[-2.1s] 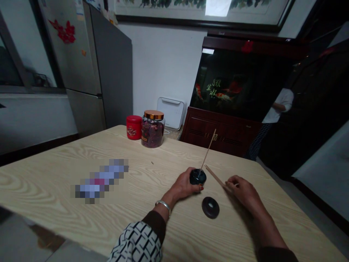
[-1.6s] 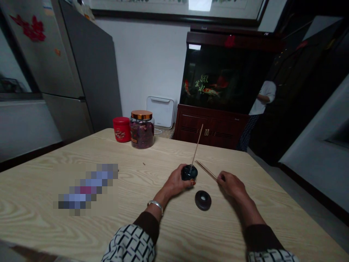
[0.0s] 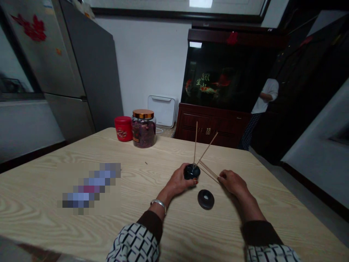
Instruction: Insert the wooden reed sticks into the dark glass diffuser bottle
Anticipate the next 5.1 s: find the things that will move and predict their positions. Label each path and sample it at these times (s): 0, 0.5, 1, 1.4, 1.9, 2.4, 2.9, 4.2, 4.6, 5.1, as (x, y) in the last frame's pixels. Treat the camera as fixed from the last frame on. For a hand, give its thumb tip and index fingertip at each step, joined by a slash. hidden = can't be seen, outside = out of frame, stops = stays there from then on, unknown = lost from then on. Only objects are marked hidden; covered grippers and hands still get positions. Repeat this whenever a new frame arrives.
wooden reed stick: (219, 179) (218, 179) (237, 149) (224, 143) (200, 141) (197, 145) stops
wooden reed stick: hidden hidden hidden hidden hidden (216, 179) (218, 169) (207, 147) stops
right hand: (220, 175)/(221, 176) (220, 178)/(218, 178) (234, 151)/(236, 150) (216, 152)/(217, 151) (201, 160)/(201, 161) (219, 179)/(218, 180) (220, 171)/(217, 169) (201, 158)/(201, 157) (218, 174)/(219, 177) (222, 174)/(222, 178)

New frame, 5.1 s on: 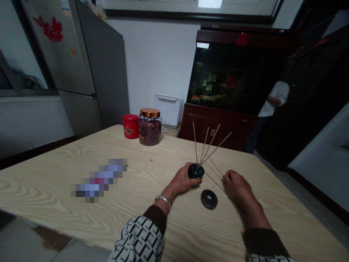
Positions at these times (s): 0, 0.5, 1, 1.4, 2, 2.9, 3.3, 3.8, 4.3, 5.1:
dark glass diffuser bottle: (196, 173) (196, 173) (196, 173) (196, 173) (196, 173) (196, 173) (196, 173) (196, 173) (196, 172) (197, 159)
wooden reed stick: (195, 143) (195, 143) (195, 143) (195, 143) (195, 143) (195, 143) (195, 143) (195, 143) (195, 146) (198, 135)
wooden reed stick: (224, 178) (237, 158) (228, 147) (212, 145) (213, 149) (213, 149) (213, 149) hidden hidden hidden
wooden reed stick: (222, 190) (222, 190) (222, 190) (222, 189) (222, 188) (240, 144) (222, 140) (206, 142) hidden hidden
left hand: (201, 183)/(198, 167) (201, 183)/(198, 166) (201, 184)/(197, 167) (201, 183)/(197, 166) (201, 183)/(198, 167) (201, 183)/(198, 167) (201, 184)/(197, 167) (201, 184)/(197, 167) (200, 183)/(197, 167) (190, 173)/(191, 162)
right hand: (226, 176)/(227, 180) (234, 161)/(236, 156) (217, 155)/(217, 152) (203, 161)/(204, 163) (224, 189)/(224, 190) (220, 155)/(220, 154) (210, 154)/(210, 155) (201, 162)/(202, 164) (197, 174)/(200, 164) (197, 159)/(202, 153)

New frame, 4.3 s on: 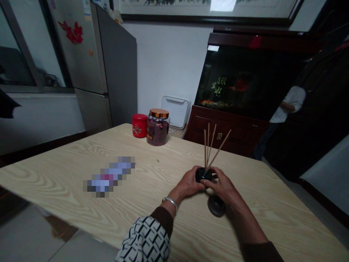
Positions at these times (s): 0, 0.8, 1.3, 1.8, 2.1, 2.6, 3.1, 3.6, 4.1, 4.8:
dark glass diffuser bottle: (203, 176) (205, 162) (215, 170) (215, 170) (215, 170) (215, 170) (205, 172) (199, 173) stops
round dark lid: (216, 206) (216, 206) (216, 206) (216, 206) (216, 206) (216, 206) (216, 206) (216, 206) (216, 206) (210, 155)
wooden reed stick: (205, 149) (207, 138) (217, 140) (217, 140) (217, 140) (217, 140) (211, 139) (208, 139) (223, 183) hidden
left hand: (207, 188)/(205, 171) (197, 177)/(198, 165) (213, 165)/(212, 141) unknown
right hand: (204, 178)/(207, 168) (205, 163)/(210, 156) (254, 166)/(245, 140) unknown

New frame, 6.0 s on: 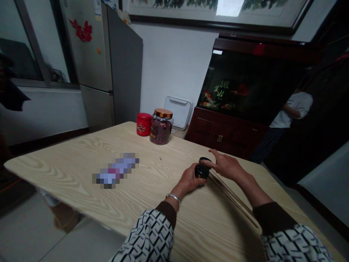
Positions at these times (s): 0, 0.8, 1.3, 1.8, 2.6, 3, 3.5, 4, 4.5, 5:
dark glass diffuser bottle: (201, 172) (202, 173) (201, 172) (201, 173) (211, 186) (211, 186) (211, 186) (203, 173) stops
round dark lid: (205, 162) (205, 164) (205, 164) (205, 164) (216, 173) (216, 173) (216, 173) (208, 164) (207, 163) (205, 163)
left hand: (206, 182)/(202, 166) (205, 182)/(202, 167) (206, 182)/(202, 167) (205, 183)/(202, 168) (215, 165)/(195, 178) (250, 44)/(232, 137) (204, 137)/(200, 171) (211, 184)/(203, 167) (208, 182)/(203, 172) (207, 182)/(204, 170)
right hand: (206, 159)/(209, 150) (201, 166)/(203, 159) (203, 167)/(203, 159) (201, 167)/(203, 162) (265, 170)/(259, 194) outside (303, 160)/(282, 191) (207, 162)/(213, 160) (202, 166)/(205, 155) (201, 168)/(203, 158)

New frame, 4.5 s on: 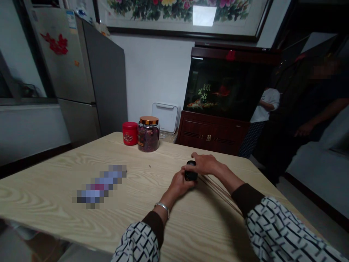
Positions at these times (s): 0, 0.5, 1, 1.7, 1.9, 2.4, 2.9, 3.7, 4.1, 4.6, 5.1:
round dark lid: (191, 164) (190, 165) (198, 153) (196, 198) stops
wooden reed stick: hidden hidden hidden hidden (217, 188) (217, 169) (216, 146) (201, 150) stops
wooden reed stick: hidden hidden hidden hidden hidden hidden hidden hidden (216, 184) (224, 156) (216, 152)
right hand: (187, 168)/(190, 157) (187, 171)/(188, 161) (193, 163)/(195, 151) (213, 186)/(213, 185) (218, 186)/(216, 187) (219, 171)/(219, 173) (208, 151)/(210, 148) (217, 173)/(216, 174) (218, 179)/(217, 182) (223, 156)/(226, 153) (209, 157)/(210, 155)

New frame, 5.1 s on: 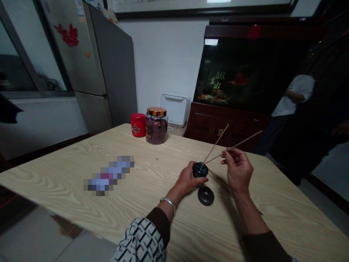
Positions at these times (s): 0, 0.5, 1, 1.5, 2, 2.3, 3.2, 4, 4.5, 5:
wooden reed stick: (233, 148) (212, 147) (212, 147) (212, 147) (212, 147) (212, 147) hidden hidden hidden hidden
wooden reed stick: hidden hidden (224, 186) (230, 172) (245, 146) (228, 145) (213, 145) (213, 145) hidden hidden
wooden reed stick: hidden hidden hidden hidden hidden hidden (223, 187) (244, 145) (212, 143) (212, 143)
right hand: (224, 153)/(226, 150) (224, 177)/(225, 179) (224, 184)/(224, 185) (231, 173)/(232, 174) (236, 149)/(238, 149) (220, 151)/(221, 151) (224, 185)/(225, 187) (232, 150)/(233, 152) (214, 163)/(214, 166) unknown

